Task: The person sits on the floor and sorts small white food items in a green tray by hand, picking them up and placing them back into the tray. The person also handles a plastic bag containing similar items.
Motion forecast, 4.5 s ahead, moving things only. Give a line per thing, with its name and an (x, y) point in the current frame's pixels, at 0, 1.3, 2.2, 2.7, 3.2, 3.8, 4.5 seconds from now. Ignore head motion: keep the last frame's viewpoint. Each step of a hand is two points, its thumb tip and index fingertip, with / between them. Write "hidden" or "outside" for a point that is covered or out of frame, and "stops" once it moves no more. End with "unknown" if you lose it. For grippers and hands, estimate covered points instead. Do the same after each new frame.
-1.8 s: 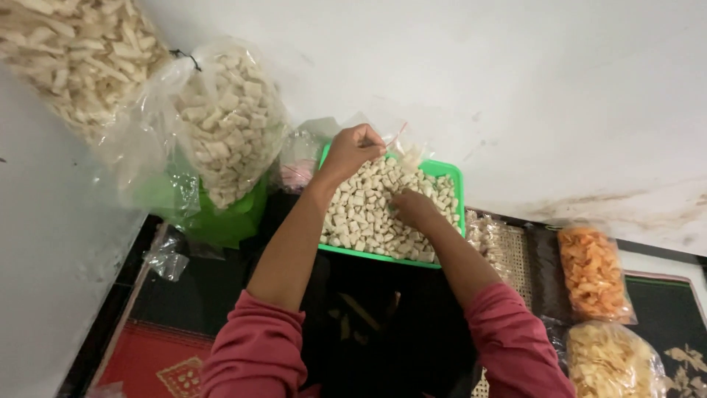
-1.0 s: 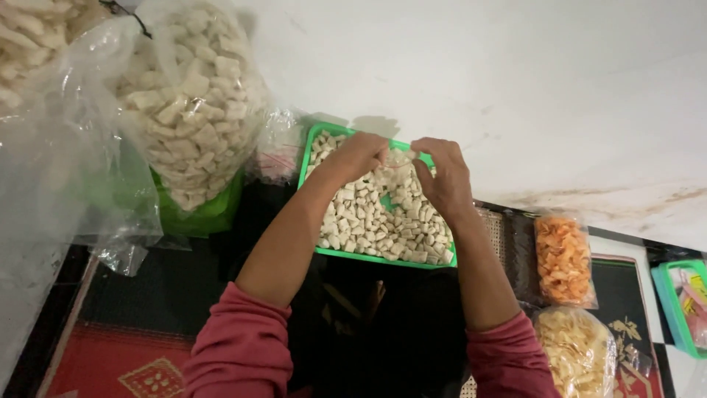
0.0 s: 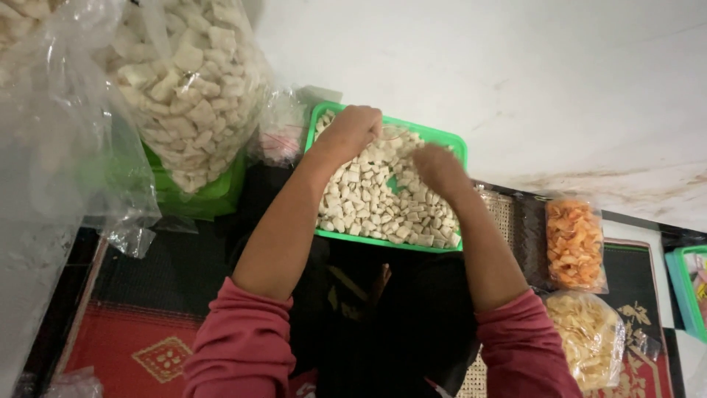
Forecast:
right hand: (414, 168)/(413, 168) (417, 145)/(418, 138) (432, 133)/(410, 125) (390, 189)/(386, 183) (414, 140)/(410, 129) (405, 147)/(392, 144) (409, 180)/(409, 177)

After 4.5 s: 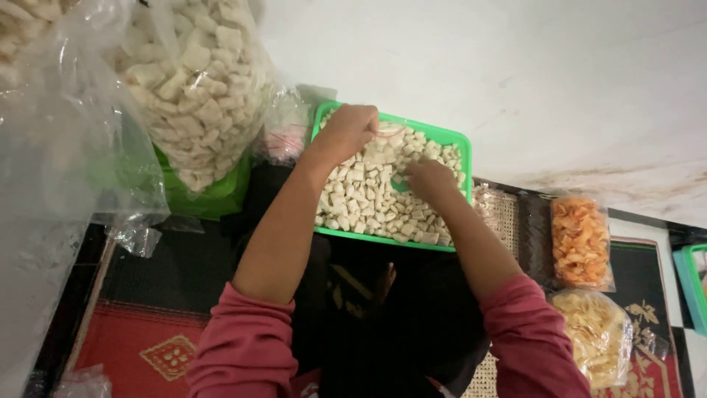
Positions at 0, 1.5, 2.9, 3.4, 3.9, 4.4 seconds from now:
small clear zip bag: (387, 142) (388, 153) (383, 166) (383, 171) (385, 170) (388, 175)
left hand: (375, 139)/(373, 132) (383, 147)/(379, 146) (381, 156)/(388, 153) (386, 164)/(391, 152) (388, 158)/(391, 156) (396, 164)/(393, 158)
right hand: (410, 178)/(410, 176) (402, 156)/(396, 146) (398, 161)/(397, 155) (395, 166)/(389, 157) (398, 165)/(399, 156) (399, 165)/(400, 157)

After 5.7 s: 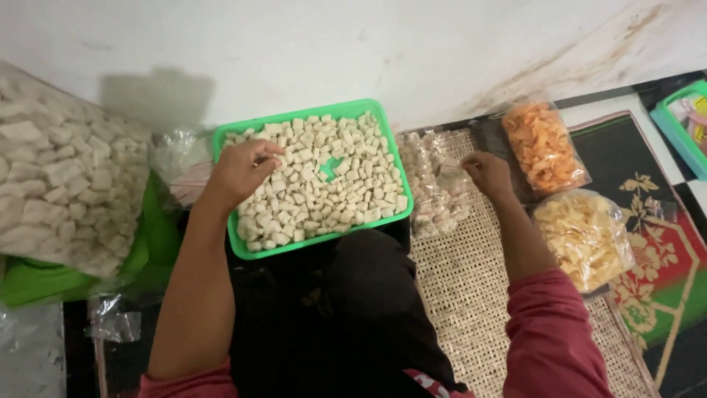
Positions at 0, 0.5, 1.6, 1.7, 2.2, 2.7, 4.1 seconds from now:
small clear zip bag: (452, 179) (408, 147) hidden hidden hidden hidden hidden
left hand: (278, 162)/(284, 151) (270, 154)/(277, 141) (311, 132)/(319, 126) (304, 125)/(311, 121) (279, 118)/(291, 114) (282, 116)/(293, 112) (275, 125)/(260, 98)
right hand: (462, 167)/(462, 164) (412, 145)/(411, 143) (322, 108)/(313, 98) (279, 120)/(272, 112) (199, 180)/(191, 160) (197, 178)/(197, 160) (258, 100)/(253, 106)

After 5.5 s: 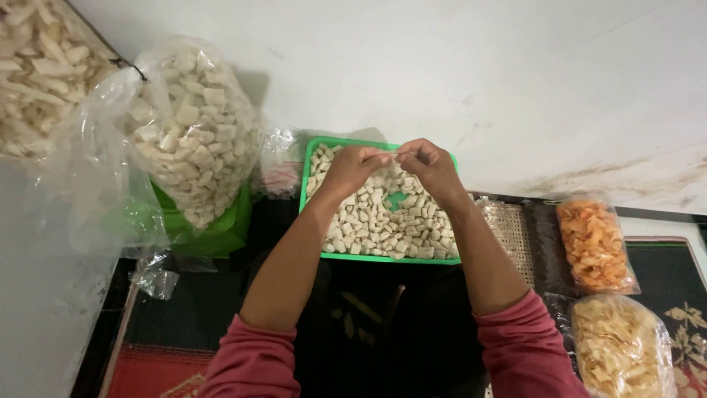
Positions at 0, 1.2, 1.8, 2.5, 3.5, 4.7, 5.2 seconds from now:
small clear zip bag: (389, 170) (392, 189) (389, 194) (380, 176) (382, 187) (382, 170) (378, 183)
left hand: (391, 155)/(393, 153) (398, 185)/(398, 162) (387, 180)/(388, 181) (366, 176)/(369, 173) (375, 180)/(373, 175) (364, 177)/(363, 178) (372, 178)/(371, 169)
right hand: (397, 161)/(395, 150) (404, 189)/(404, 183) (398, 185)/(400, 179) (401, 207)/(399, 200) (393, 180)/(388, 172) (398, 164)/(397, 151) (396, 174)/(379, 169)

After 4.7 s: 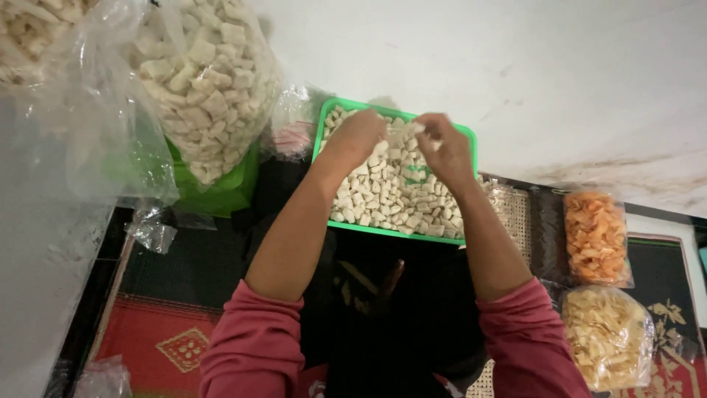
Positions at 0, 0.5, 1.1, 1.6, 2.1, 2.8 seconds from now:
small clear zip bag: (398, 142) (395, 155) (379, 127) (381, 130) (394, 140) (403, 144)
left hand: (379, 147)/(377, 148) (390, 149)/(389, 140) (368, 116)/(366, 116) (368, 123)/(366, 123) (384, 141)/(386, 130) (397, 131)/(397, 136)
right hand: (417, 137)/(418, 122) (415, 147)/(397, 140) (388, 157)/(380, 146) (368, 177)/(363, 169) (413, 129)/(415, 117) (411, 149)/(419, 117)

